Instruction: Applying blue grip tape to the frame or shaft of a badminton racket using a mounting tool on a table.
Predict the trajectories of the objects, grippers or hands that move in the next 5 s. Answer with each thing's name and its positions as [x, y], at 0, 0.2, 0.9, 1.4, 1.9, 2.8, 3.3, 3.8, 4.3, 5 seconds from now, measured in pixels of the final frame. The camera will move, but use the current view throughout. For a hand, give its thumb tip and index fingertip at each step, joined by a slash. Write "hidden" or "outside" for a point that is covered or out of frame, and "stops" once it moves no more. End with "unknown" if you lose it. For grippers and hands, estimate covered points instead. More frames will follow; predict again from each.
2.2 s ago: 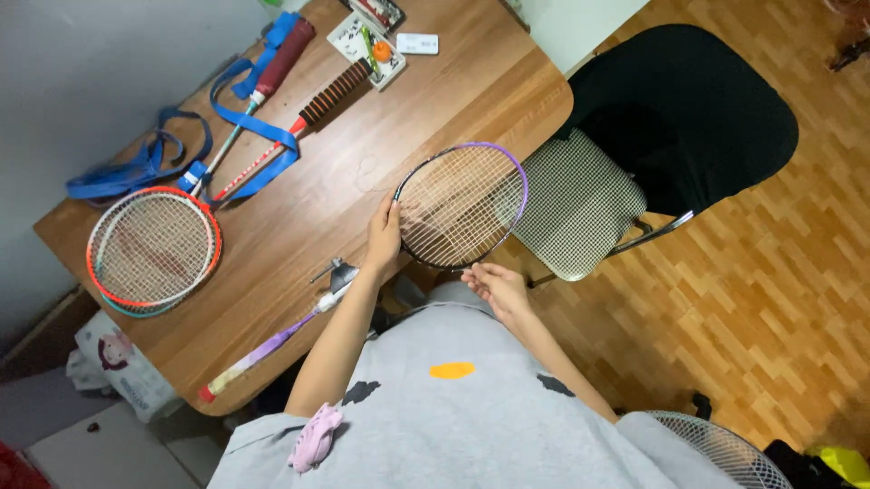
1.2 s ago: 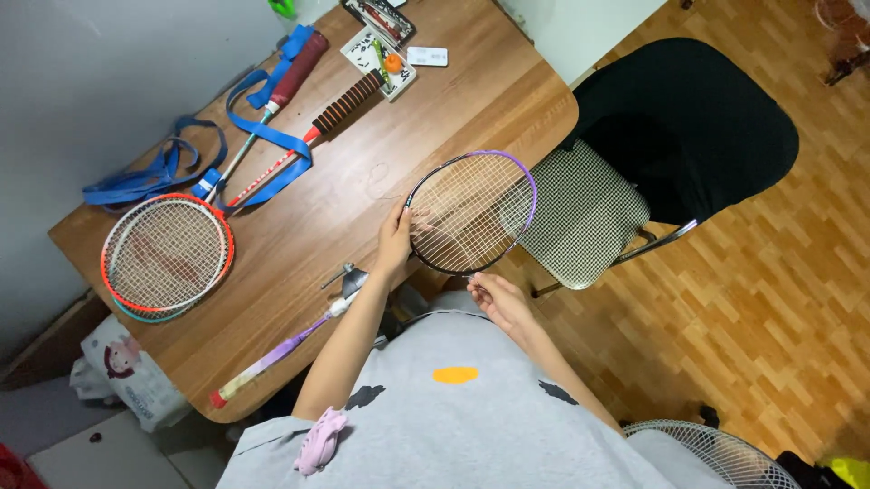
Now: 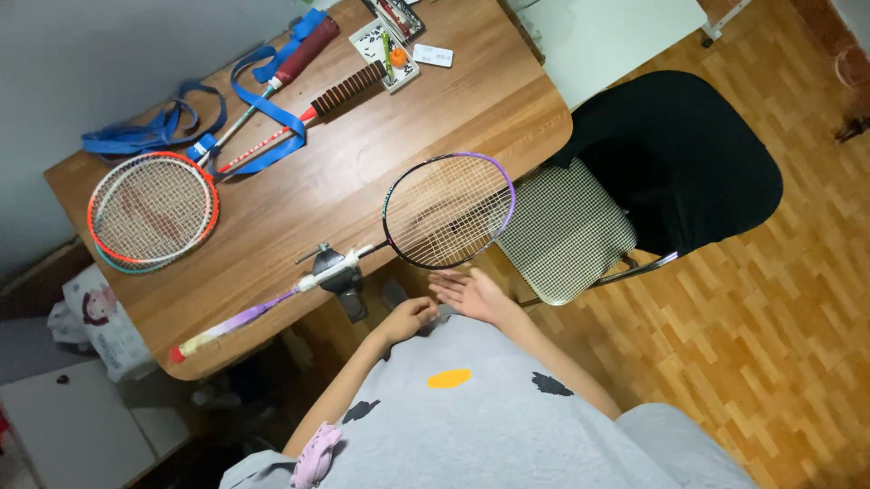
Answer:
thin white racket string: [438, 291] [434, 296] [457, 283] [442, 296] [437, 294] [459, 282] [432, 186] [414, 176] [417, 171] [414, 166]
left hand: [436, 306]/[435, 315] [424, 310]/[425, 317] [456, 296]/[464, 303] [404, 324]/[412, 326] [414, 335]/[418, 339] [444, 283]/[451, 276] [417, 248]/[425, 241] [403, 175]/[403, 169] [417, 158]/[417, 168] [416, 160]/[420, 161]
right hand: [467, 262]/[442, 272] [457, 269]/[447, 281] [482, 307]/[478, 299] [485, 279]/[467, 269] [494, 296]/[497, 305] [485, 304]/[490, 303] [427, 187]/[432, 179] [420, 173]/[427, 175] [420, 171]/[427, 172] [416, 165]/[422, 165]

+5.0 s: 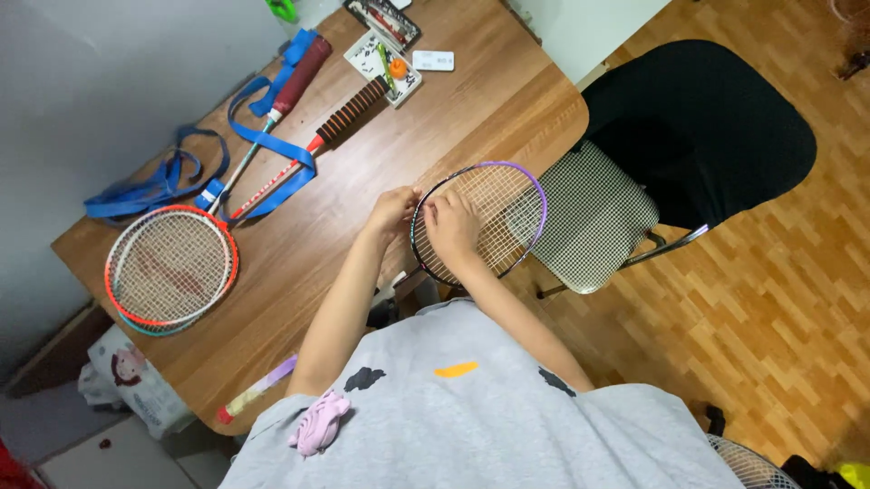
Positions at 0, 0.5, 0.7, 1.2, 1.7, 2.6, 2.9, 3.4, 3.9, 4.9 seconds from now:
thin white racket string: [420, 201] [422, 203] [420, 203] [411, 202] [406, 205] [357, 246] [320, 216] [358, 259] [306, 251] [352, 226]
left hand: [419, 190]/[423, 190] [420, 194]/[422, 203] [419, 196]/[417, 210] [399, 180]/[404, 191] [385, 185]/[394, 186] [349, 218]/[358, 229] [283, 226]/[299, 240] [346, 238]/[357, 245] [260, 246]/[268, 250] [298, 222]/[303, 217]
right hand: [425, 205]/[431, 203] [427, 204]/[430, 204] [425, 205]/[429, 204] [424, 210]/[428, 210] [418, 211]/[423, 207] [355, 277]/[349, 270] [403, 199]/[399, 207] [355, 304]/[348, 300] [356, 267]/[347, 266] [425, 269]/[415, 275]

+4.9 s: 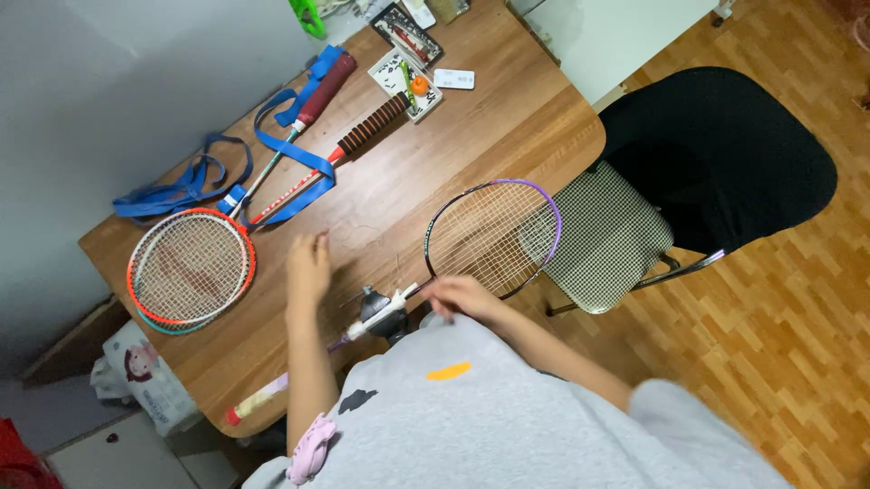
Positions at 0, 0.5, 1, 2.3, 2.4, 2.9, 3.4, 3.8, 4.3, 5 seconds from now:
thin white racket string: [367, 242] [479, 310] [489, 297] [491, 294] [492, 297] [489, 297] [484, 307] [492, 304] [475, 329] [491, 306]
left hand: [315, 236]/[320, 232] [403, 265]/[407, 253] [426, 302]/[428, 288] [481, 307]/[483, 299] [482, 308]/[483, 301] [482, 306]/[489, 301] [480, 320]/[490, 316] [491, 313]/[500, 310] [462, 365]/[462, 367] [486, 309]/[497, 321]
right hand: [436, 288]/[426, 293] [487, 305]/[482, 308] [496, 291]/[490, 297] [495, 291]/[509, 296] [495, 292]/[508, 297] [483, 291]/[495, 301] [491, 295]/[481, 304] [518, 336]/[512, 332] [509, 298]/[501, 307] [526, 329]/[517, 319]

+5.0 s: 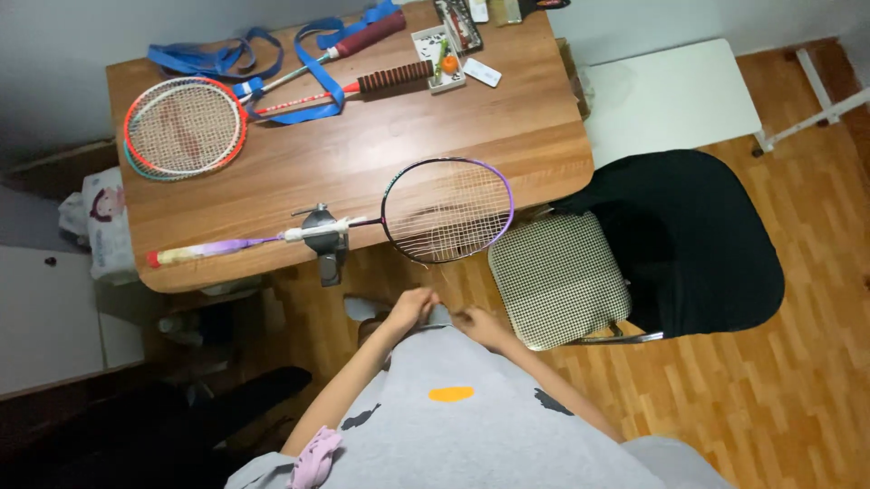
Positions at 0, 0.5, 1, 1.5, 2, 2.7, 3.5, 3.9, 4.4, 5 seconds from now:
thin white racket string: [435, 288] [424, 292] [449, 291] [443, 284] [422, 307] [428, 265] [423, 198] [434, 181] stops
left hand: [429, 288]/[434, 304] [404, 302]/[406, 318] [417, 317]/[418, 331] [441, 299]/[450, 290] [384, 328]/[391, 332] [419, 288]/[427, 291] [394, 212]/[406, 211] [436, 173]/[435, 174] [445, 175]/[437, 186] [446, 177]/[446, 180]
right hand: [456, 324]/[454, 313] [444, 274]/[441, 289] [488, 293]/[489, 312] [474, 343]/[479, 342] [432, 282]/[422, 293] [438, 224]/[442, 222] [428, 178]/[435, 180] stops

